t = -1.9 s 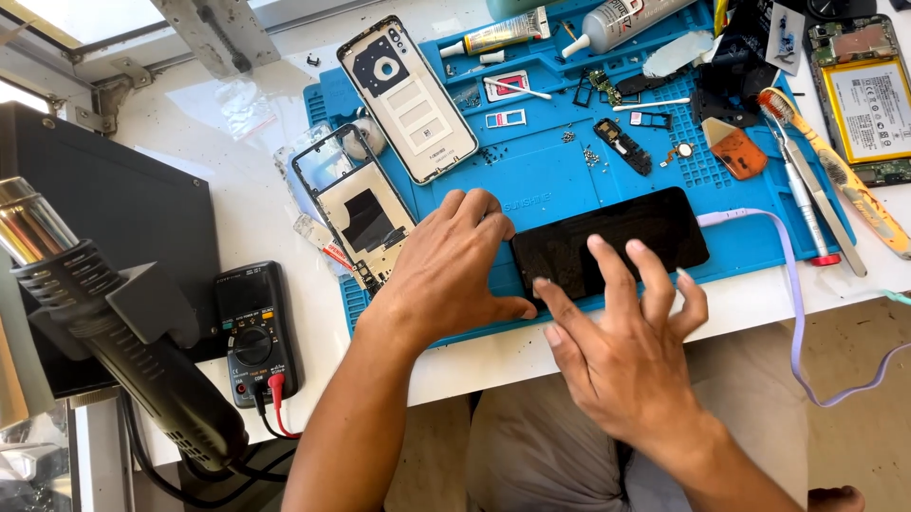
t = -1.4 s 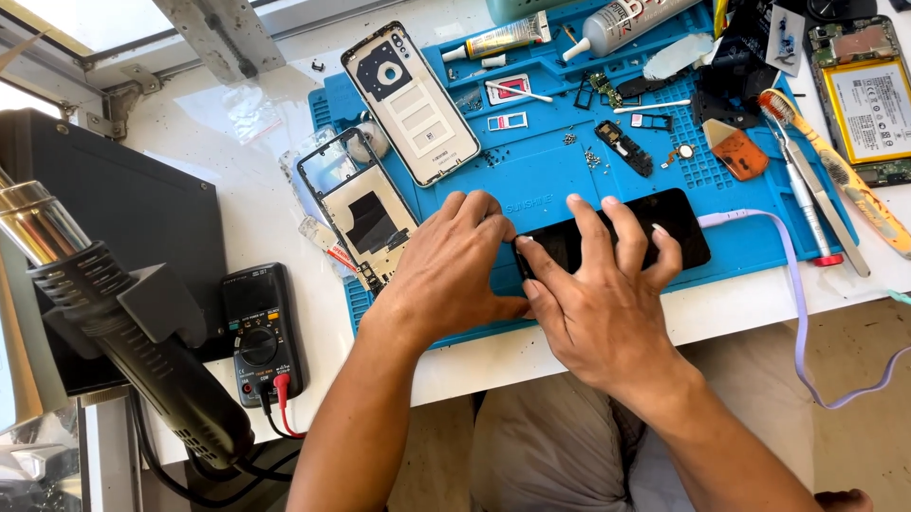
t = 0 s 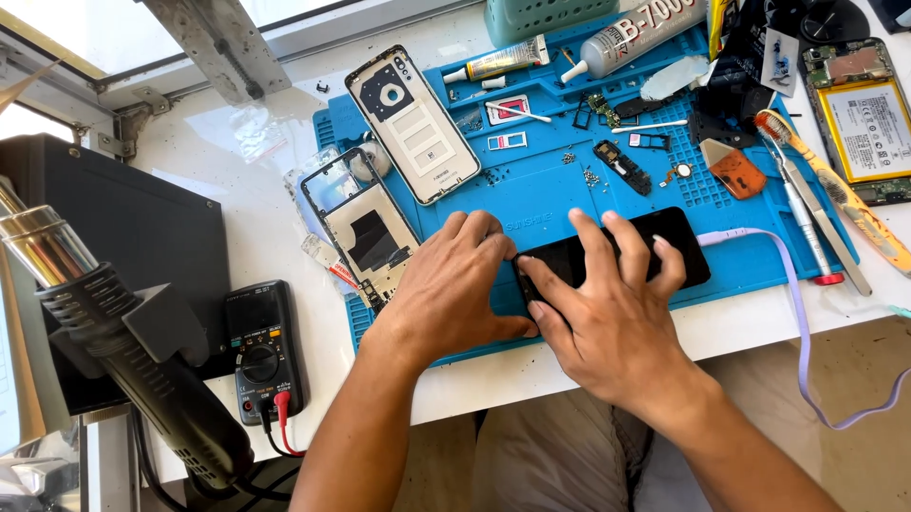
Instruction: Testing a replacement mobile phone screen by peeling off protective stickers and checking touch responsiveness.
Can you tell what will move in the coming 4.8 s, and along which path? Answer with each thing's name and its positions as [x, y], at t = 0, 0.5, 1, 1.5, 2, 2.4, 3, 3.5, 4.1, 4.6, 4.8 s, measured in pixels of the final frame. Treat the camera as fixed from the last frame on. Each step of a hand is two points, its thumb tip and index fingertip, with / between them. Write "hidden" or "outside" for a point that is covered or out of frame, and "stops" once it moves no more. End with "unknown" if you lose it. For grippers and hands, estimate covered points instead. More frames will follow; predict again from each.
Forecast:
small white cleaning wipe: [524, 259] [535, 297] [532, 271] [529, 284] [543, 313] [603, 302] [542, 315] [521, 262] [536, 283] [526, 257] [532, 281]
right hand: [538, 305]/[528, 267] [553, 351]/[538, 305] [554, 320]/[535, 276] [576, 351]/[532, 289] [593, 386]/[544, 320] [652, 375]/[606, 310] [584, 389]/[541, 321] [562, 324]/[524, 269] [582, 349]/[540, 288] [565, 321]/[528, 265] [577, 350]/[534, 287]

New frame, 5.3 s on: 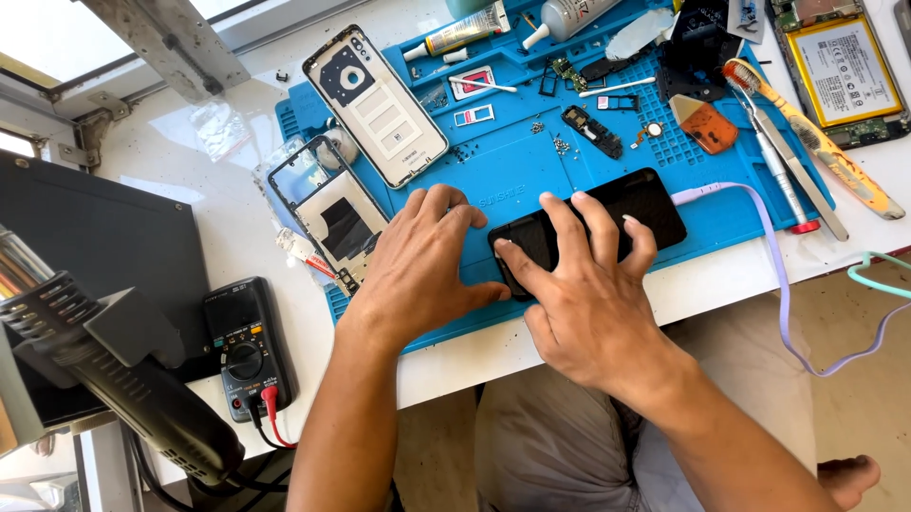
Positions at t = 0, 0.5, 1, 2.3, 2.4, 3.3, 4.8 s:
small white cleaning wipe: [501, 243] [503, 246] [534, 286] [521, 281] [524, 285] [624, 250] [647, 228]
right hand: [545, 305]/[502, 250] [550, 309]/[505, 252] [582, 355]/[534, 290] [566, 358]/[521, 285] [568, 361]/[525, 287] [655, 322]/[624, 249] [682, 308]/[648, 236]

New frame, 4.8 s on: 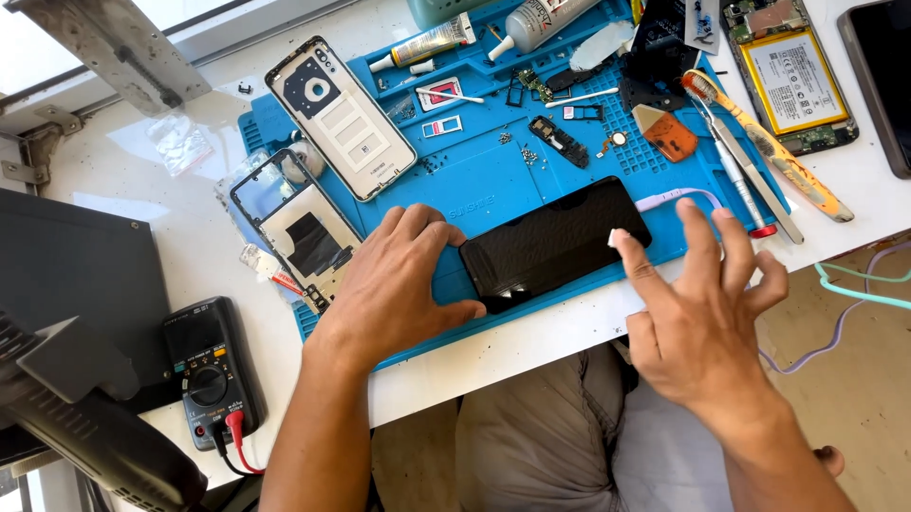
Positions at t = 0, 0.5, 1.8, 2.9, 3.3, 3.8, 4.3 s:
small white cleaning wipe: [615, 238] [636, 227] [629, 221] [486, 270] [558, 225] [509, 259] [620, 207]
right hand: [651, 315]/[616, 245] [668, 312]/[638, 235] [668, 299]/[633, 228] [522, 337]/[490, 270] [593, 295]/[558, 232] [550, 327]/[515, 259] [659, 275]/[621, 215]

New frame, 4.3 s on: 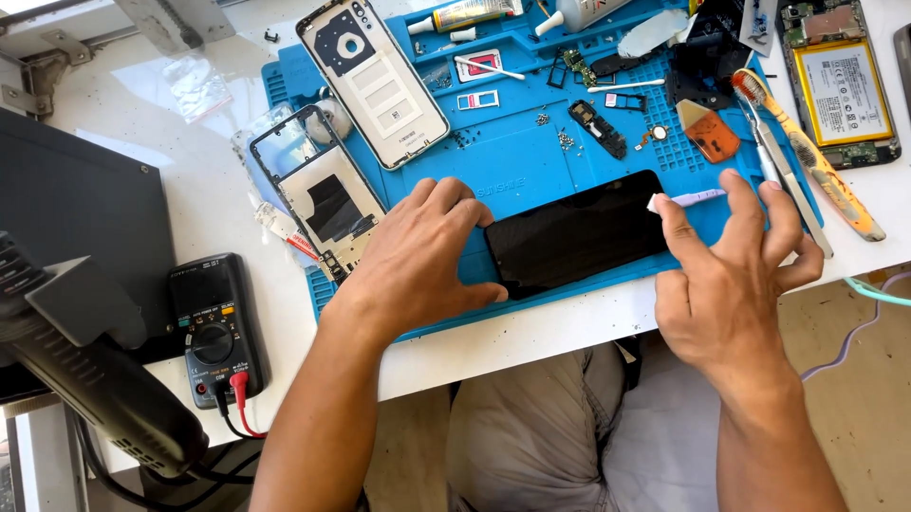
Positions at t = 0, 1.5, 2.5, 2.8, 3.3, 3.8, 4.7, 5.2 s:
small white cleaning wipe: [655, 203] [655, 193] [642, 189] [645, 179] [496, 230] [599, 193] [664, 226] [636, 252]
right hand: [688, 277]/[655, 212] [679, 265]/[651, 201] [682, 263]/[642, 200] [670, 262]/[636, 194] [531, 306]/[493, 232] [632, 262]/[600, 200] [718, 306]/[668, 237] [675, 331]/[636, 259]

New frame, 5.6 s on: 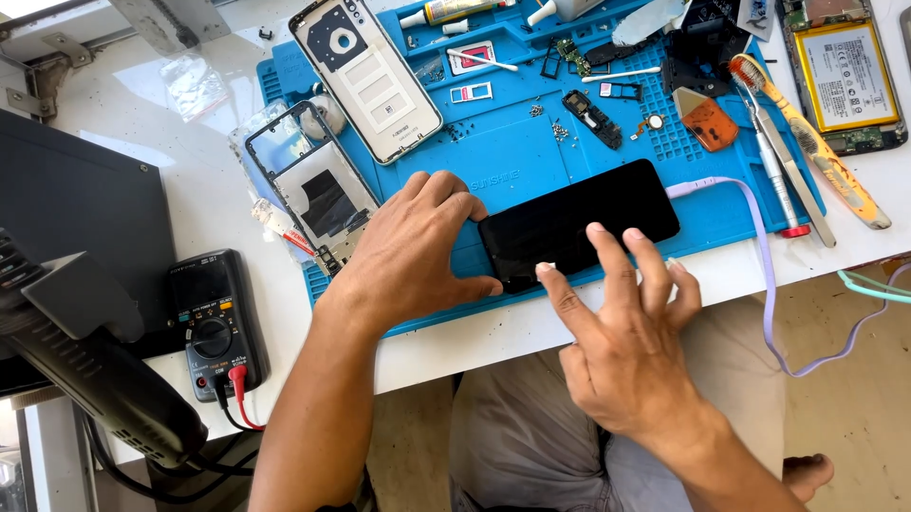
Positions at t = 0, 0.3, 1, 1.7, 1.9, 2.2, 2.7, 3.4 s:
small white cleaning wipe: [544, 269] [510, 278] [654, 231] [524, 266] [506, 267] [621, 230] [668, 215] [505, 259]
right hand: [587, 346]/[543, 272] [548, 359]/[511, 284] [697, 305]/[658, 240] [558, 330]/[525, 265] [547, 336]/[508, 270] [659, 294]/[622, 233] [708, 282]/[666, 222] [552, 322]/[513, 261]

